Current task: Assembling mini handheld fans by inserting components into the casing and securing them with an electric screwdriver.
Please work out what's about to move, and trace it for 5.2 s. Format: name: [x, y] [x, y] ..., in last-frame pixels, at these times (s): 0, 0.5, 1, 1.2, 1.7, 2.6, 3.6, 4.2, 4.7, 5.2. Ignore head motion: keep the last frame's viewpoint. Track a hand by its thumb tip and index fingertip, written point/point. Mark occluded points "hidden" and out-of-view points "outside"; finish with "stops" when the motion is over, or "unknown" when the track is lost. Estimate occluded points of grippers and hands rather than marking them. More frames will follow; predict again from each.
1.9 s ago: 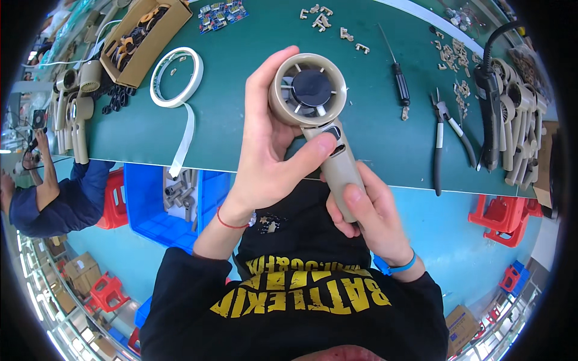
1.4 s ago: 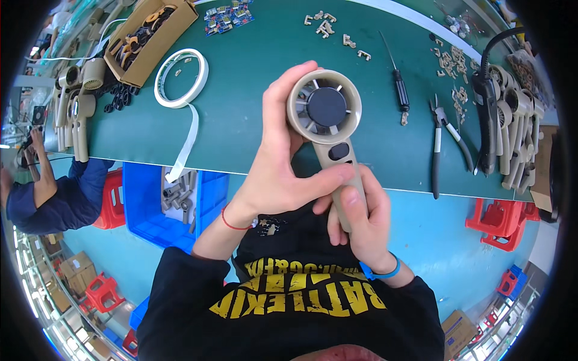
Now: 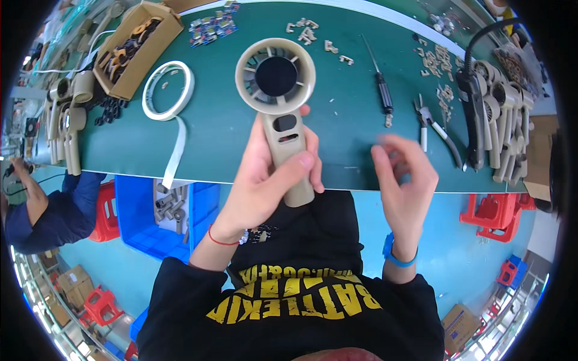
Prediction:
beige handheld fan: [283, 116] [285, 117] [312, 124] [318, 127] [317, 129] [297, 140] [188, 190] [194, 204] [191, 202] [197, 203]
small beige plastic switch piece: [388, 121] [388, 140] [362, 162] [362, 168] [351, 171] [360, 157] [351, 154] [344, 154] stops
left hand: [310, 156]/[304, 106] [314, 161]/[307, 109] [349, 173]/[331, 121] [346, 175]/[333, 128] [340, 178]/[328, 138] [322, 188]/[314, 145] [222, 209]/[205, 194] [214, 219]/[206, 211] [202, 212]/[196, 214] [210, 215]/[205, 211]
right hand: [376, 153]/[379, 140] [388, 141]/[387, 134] [362, 174]/[362, 147] [353, 176]/[357, 155] [349, 180]/[351, 159] [350, 165]/[359, 154] [348, 156]/[353, 145] [345, 156]/[349, 146] [337, 159]/[343, 149] unknown

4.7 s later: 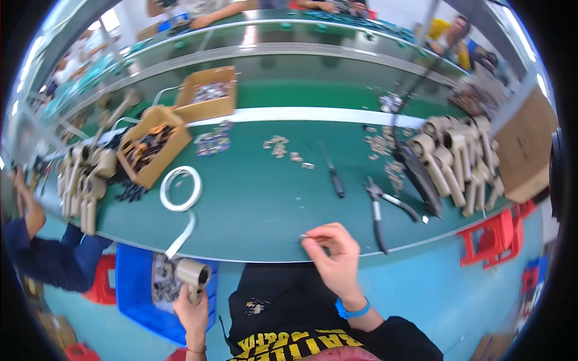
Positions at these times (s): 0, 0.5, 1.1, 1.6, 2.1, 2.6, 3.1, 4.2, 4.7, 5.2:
beige handheld fan: [194, 280] [199, 282] [201, 279] [220, 276] [259, 226] [263, 216] [275, 216] [280, 219] stops
small beige plastic switch piece: [304, 236] [310, 235] [316, 233] [314, 237] [304, 240] [298, 237] [288, 239] [283, 246] stops
left hand: [204, 289]/[198, 290] [210, 293]/[206, 290] [213, 289]/[206, 286] [236, 301]/[239, 272] [279, 250]/[275, 221] [274, 234]/[281, 209] [285, 261]/[282, 218] [285, 251]/[283, 217] stops

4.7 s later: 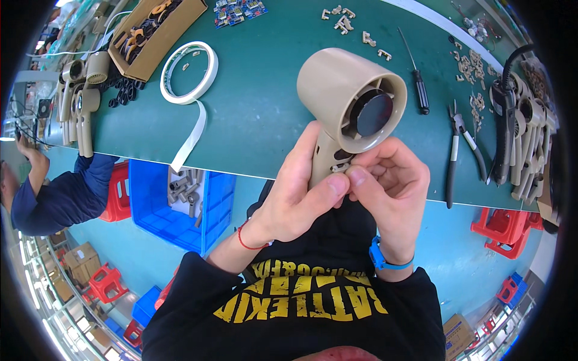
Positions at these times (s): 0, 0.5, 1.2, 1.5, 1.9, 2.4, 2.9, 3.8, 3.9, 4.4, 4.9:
beige handheld fan: [343, 125] [342, 125] [337, 127] [337, 126] [344, 130] [338, 131] [336, 135] [348, 163] [364, 176] [389, 178] [298, 209]
left hand: [343, 179]/[346, 125] [344, 179]/[346, 123] [334, 167]/[343, 136] [333, 161]/[344, 136] [346, 186]/[348, 139] [334, 169]/[345, 130] [336, 170]/[343, 129] [336, 192]/[352, 163] [348, 209]/[361, 183] [341, 226]/[363, 161] [257, 93]/[319, 155]
right hand: [348, 175]/[354, 159] [348, 173]/[354, 160] [338, 178]/[349, 159] [340, 170]/[345, 157] [342, 176]/[361, 139] [344, 175]/[358, 132] [345, 177]/[355, 137] [407, 179]/[397, 118] [434, 196]/[406, 110] [429, 194]/[428, 125] [469, 179]/[486, 152]

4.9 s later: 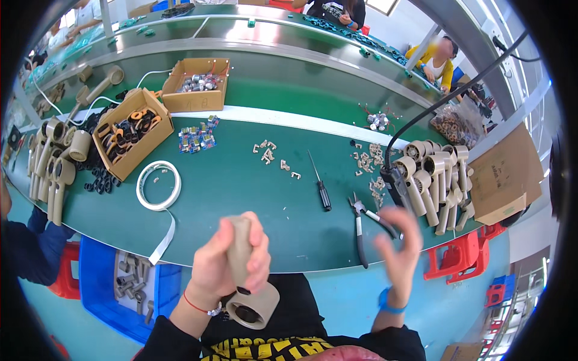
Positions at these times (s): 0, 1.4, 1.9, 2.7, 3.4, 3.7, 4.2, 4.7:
beige handheld fan: [246, 278] [253, 289] [269, 290] [258, 296] [261, 301] [261, 301] [260, 299] [256, 287]
black corded electric screwdriver: [396, 194] [348, 221] [355, 250] [365, 276] [356, 284] [356, 283] [339, 247] [334, 224]
tiny silver screw: [287, 218] [283, 241] [302, 274] [298, 289] [290, 294] [291, 293] hidden hidden
tiny silver screw: [284, 208] [284, 208] [284, 208] [284, 208] [284, 208] [284, 208] [284, 208] [280, 224]
left hand: [218, 213]/[254, 247] [282, 288]/[279, 276] [295, 282]/[296, 273] [293, 301]/[286, 293] [294, 305]/[287, 300] [297, 306]/[290, 301] [291, 300]/[286, 300] [287, 284]/[282, 275]
right hand: [372, 241]/[382, 218] [391, 192]/[399, 169] [425, 219]/[430, 197] [444, 279]/[446, 248] [447, 298]/[444, 272] [445, 297]/[442, 270] [402, 234]/[414, 213] [385, 199]/[397, 173]

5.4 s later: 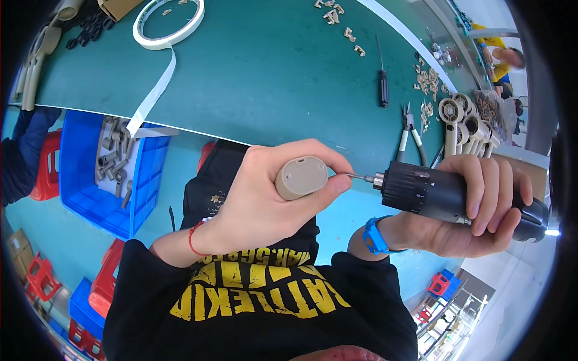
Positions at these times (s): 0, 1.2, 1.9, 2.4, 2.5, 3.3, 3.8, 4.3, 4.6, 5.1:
beige handheld fan: [296, 180] [272, 193] [273, 198] [278, 206] [275, 206] [288, 145] [375, 118] [430, 132] [432, 136] [419, 124]
black corded electric screwdriver: [456, 199] [448, 224] [445, 221] [445, 224] [443, 218] [452, 118] [443, 122] stops
tiny silver screw: [349, 174] [329, 203] [324, 207] [332, 218] [327, 215] hidden hidden hidden hidden hidden
left hand: [338, 187]/[346, 175] [322, 203]/[314, 196] [323, 215]/[314, 203] [325, 227]/[320, 212] [325, 227]/[320, 211] [207, 149]/[184, 71] [374, 211]/[374, 224] [323, 128]/[332, 100] [307, 114]/[319, 92] [310, 117]/[321, 98]
right hand: [518, 220]/[524, 204] [503, 276]/[524, 237] [498, 275]/[515, 236] [497, 272]/[508, 239] [497, 267]/[506, 235] [436, 120]/[454, 116] [396, 140]/[339, 105] [448, 148]/[409, 102] [444, 147]/[413, 103] [417, 138]/[398, 104]

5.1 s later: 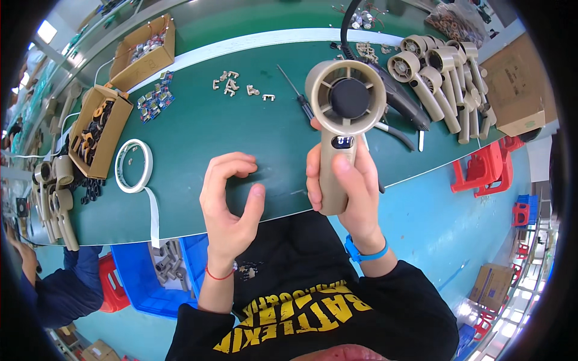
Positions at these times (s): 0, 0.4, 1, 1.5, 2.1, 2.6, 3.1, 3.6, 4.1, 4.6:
beige handheld fan: [342, 132] [340, 137] [503, 273] [542, 237] [486, 124] [440, 66] [437, 62] hidden hidden hidden
left hand: [257, 187]/[252, 170] [255, 184]/[253, 170] [254, 170]/[252, 164] [255, 181]/[254, 174] [264, 203]/[263, 194] [261, 204]/[261, 195] [269, 201]/[270, 194] [221, 226]/[217, 219] [71, 222]/[61, 222] [77, 214]/[67, 216]
right hand: [339, 151]/[317, 126] [350, 154]/[313, 128] [491, 282]/[450, 315] unknown

